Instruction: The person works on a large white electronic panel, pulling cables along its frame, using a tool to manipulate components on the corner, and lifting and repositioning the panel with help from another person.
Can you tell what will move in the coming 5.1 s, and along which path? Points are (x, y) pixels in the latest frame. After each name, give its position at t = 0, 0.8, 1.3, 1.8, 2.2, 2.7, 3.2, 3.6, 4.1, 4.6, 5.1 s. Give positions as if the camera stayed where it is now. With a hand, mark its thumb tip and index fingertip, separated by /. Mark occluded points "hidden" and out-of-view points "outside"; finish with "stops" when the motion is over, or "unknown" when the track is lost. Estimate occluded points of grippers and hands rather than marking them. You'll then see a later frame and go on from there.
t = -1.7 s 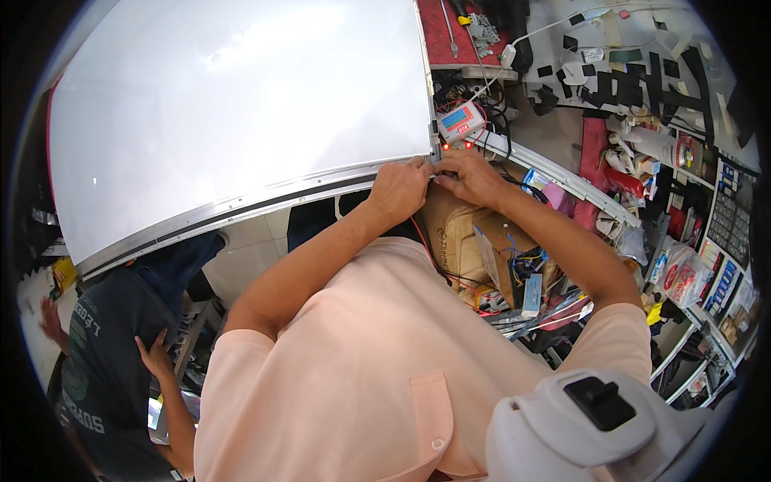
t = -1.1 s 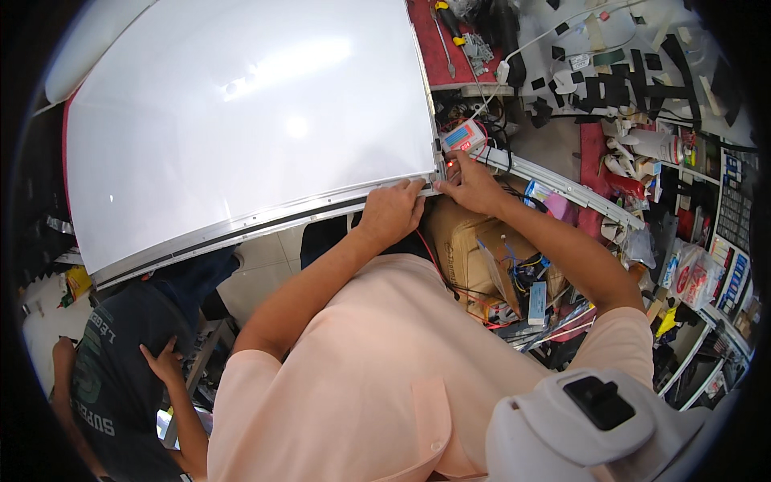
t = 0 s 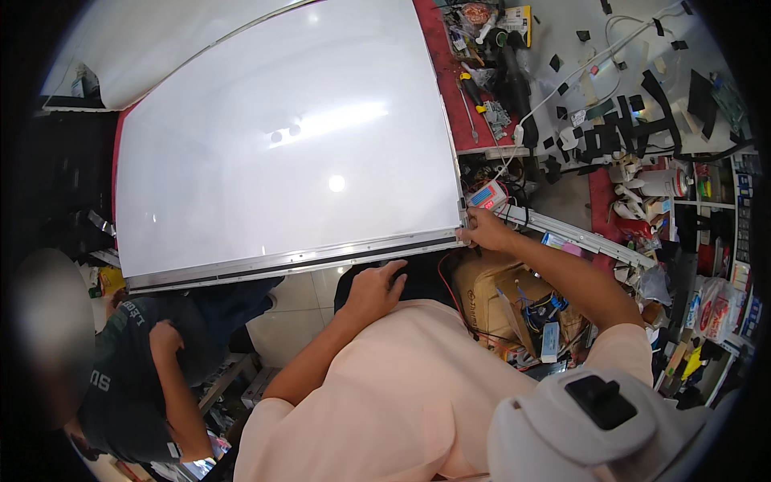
left hand: (404, 277)/(403, 263) (328, 331)/(323, 326) (313, 328)/(311, 326) (309, 348)/(310, 348) (292, 344)/(292, 340) (280, 322)/(278, 322) (256, 296)/(256, 300) (237, 290)/(245, 294) (229, 284)/(238, 283) stops
right hand: (456, 234)/(458, 223) (478, 223)/(481, 202) (511, 334)/(442, 337) (257, 328)/(238, 313) (254, 358)/(245, 336) (334, 332)/(336, 311) (368, 263)/(368, 250) (362, 264)/(364, 254) (343, 272)/(343, 262) (320, 271)/(320, 263) (237, 277)/(233, 272)

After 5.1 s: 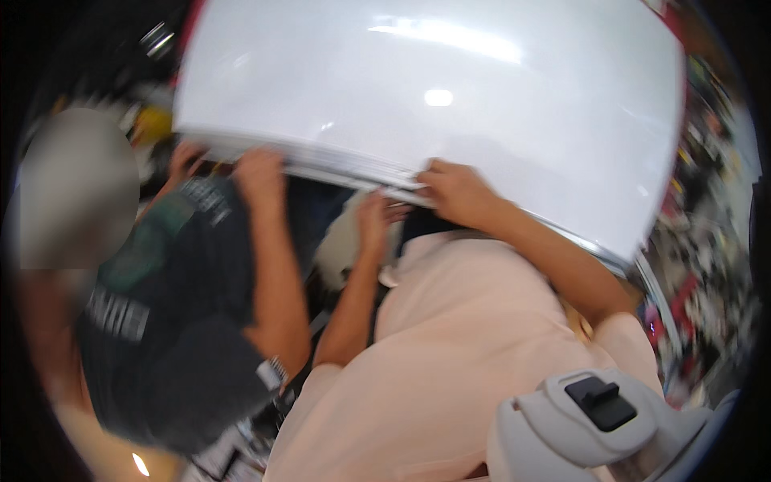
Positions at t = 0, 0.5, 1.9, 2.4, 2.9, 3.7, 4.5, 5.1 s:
thin metal pry tool: hidden (673, 178) (702, 194) (423, 162) (404, 172) (416, 164) (413, 160) (553, 192)
left hand: (378, 189)/(391, 191) (353, 181)/(360, 186) (362, 185)/(386, 188) (378, 197)/(374, 189) (383, 195)/(377, 184) (386, 197)/(381, 187) (383, 194)/(382, 189) (357, 234)/(358, 240)
right hand: (428, 196)/(420, 186) (610, 201)/(618, 196) (678, 188)/(676, 184) (406, 187)/(403, 183) (395, 182)/(391, 178) (400, 182)/(396, 180) (395, 181)/(391, 175) (527, 193)/(526, 187)

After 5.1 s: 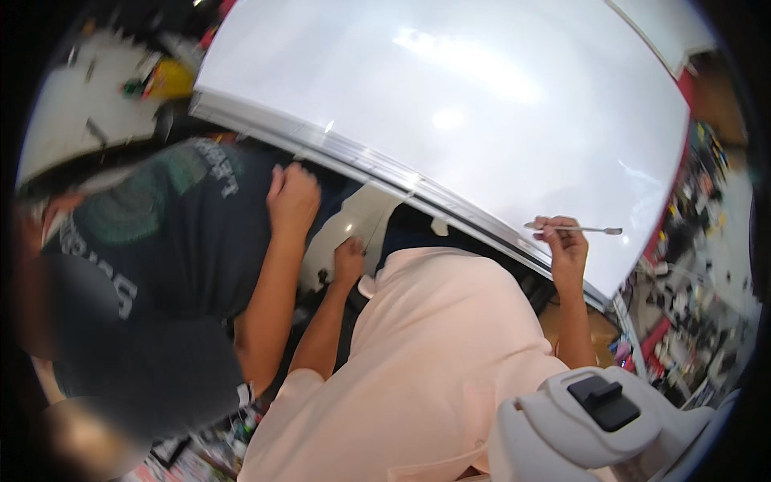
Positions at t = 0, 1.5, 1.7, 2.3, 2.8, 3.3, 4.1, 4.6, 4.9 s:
thin metal pry tool: (576, 229) (654, 228) stops
left hand: (359, 242)/(359, 249) (418, 240)/(423, 236) (404, 256)/(409, 252) (458, 255)/(460, 251) (490, 259)/(491, 256) (528, 262)/(528, 258) (553, 255)/(549, 254) (551, 246)/(552, 252) (550, 244)/(552, 253)
right hand: (548, 226)/(547, 221) (618, 284)/(617, 279) (613, 287)/(612, 281) (612, 278)/(612, 273) (622, 279)/(617, 281) (598, 290)/(594, 279) (601, 281)/(598, 281) (604, 284)/(601, 284) (607, 284)/(604, 283)

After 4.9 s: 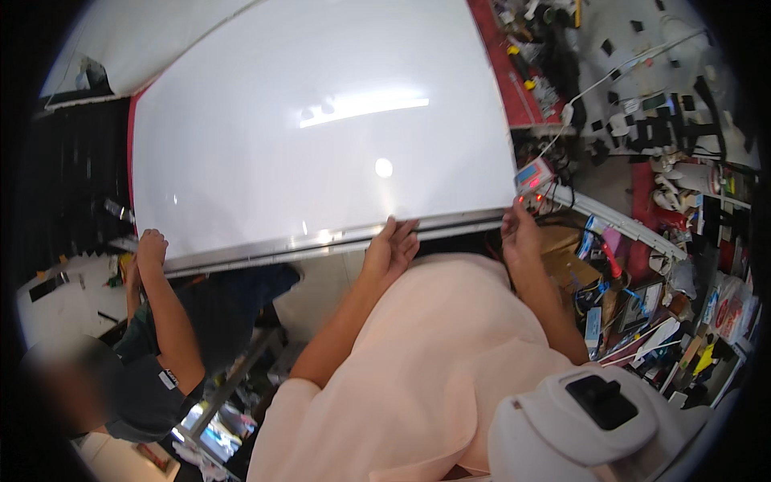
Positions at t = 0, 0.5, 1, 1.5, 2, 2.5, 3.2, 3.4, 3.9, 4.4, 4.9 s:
large white display panel: (325, 133) (328, 113) (326, 122) (328, 118) (324, 119) (321, 125) (299, 107) stops
left hand: (389, 218)/(403, 223) (394, 206)/(400, 211) (356, 215)/(363, 215) (337, 216)/(341, 218) (330, 216)/(338, 219) (329, 214)/(335, 221) (333, 202)/(339, 215) (331, 204)/(339, 216) stops
right hand: (516, 201)/(514, 202) (525, 195)/(525, 188) (528, 181)/(519, 179) (527, 181)/(523, 174) (530, 172)/(527, 167) (530, 170)/(529, 163) (522, 162)/(523, 154) stops

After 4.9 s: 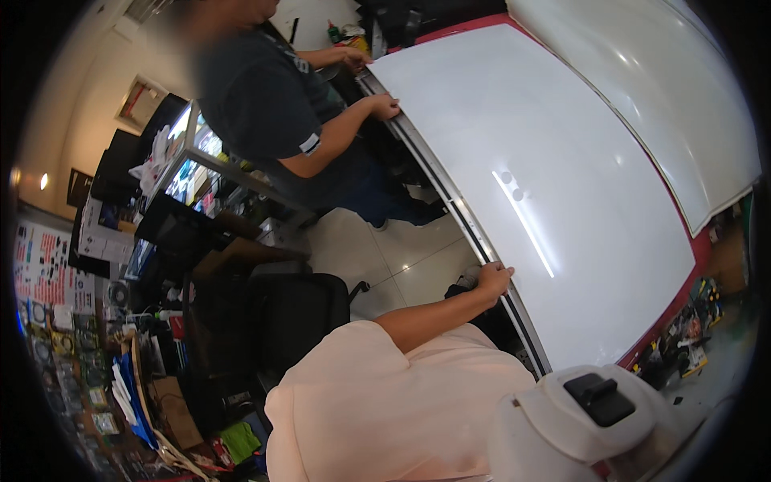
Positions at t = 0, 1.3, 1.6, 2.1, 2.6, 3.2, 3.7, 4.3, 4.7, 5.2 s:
large white display panel: (548, 190) (533, 216) (529, 216) (534, 209) (533, 207) (531, 198) (531, 200) (530, 201) (523, 230) (527, 231)
left hand: (512, 265)/(506, 276) (496, 282)/(495, 281) (501, 281)/(502, 286) (502, 278)/(500, 291) (499, 280)/(495, 292) (472, 249)/(467, 257) (454, 209)/(457, 214) (453, 212)/(456, 216) (452, 217)/(448, 221) (503, 290)/(495, 296)
right hand: (574, 396)/(578, 392) (566, 408)/(569, 408) (565, 413)/(567, 412) (564, 415)/(568, 414) (564, 417)/(569, 410) (565, 417)/(569, 416) (568, 421)/(573, 417) (565, 431)/(569, 430) (557, 423)/(563, 428) (556, 406)/(562, 408)

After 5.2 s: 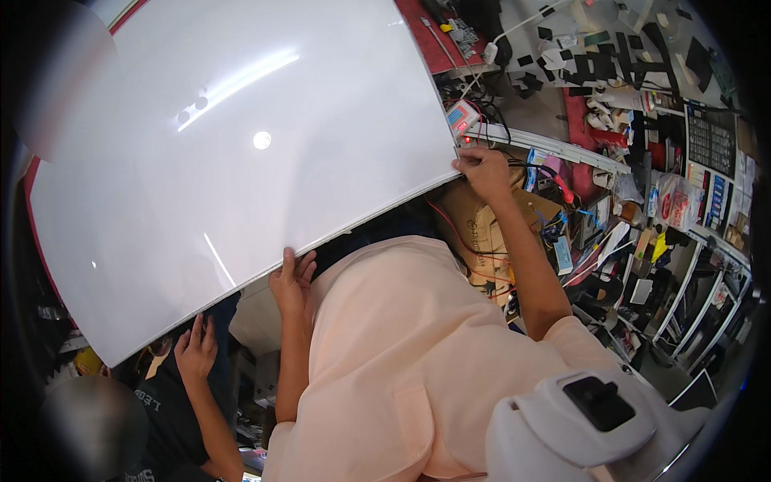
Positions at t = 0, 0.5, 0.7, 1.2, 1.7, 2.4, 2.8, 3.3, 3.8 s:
large white display panel: (235, 151) (240, 141) (235, 128) (201, 119) (211, 113) (215, 106) stops
left hand: (287, 247)/(295, 249) (289, 244)/(301, 244) (293, 246)/(305, 242) (297, 245)/(309, 247) (304, 248)/(313, 253) (347, 173)/(335, 194) outside outside outside
right hand: (455, 164)/(460, 151) (471, 148)/(472, 142) (460, 167)/(460, 162) (441, 178)/(439, 176) (449, 189)/(453, 187) (459, 94)/(465, 90) (426, 34)/(421, 22) (429, 41)/(423, 26) (429, 42)/(424, 29)

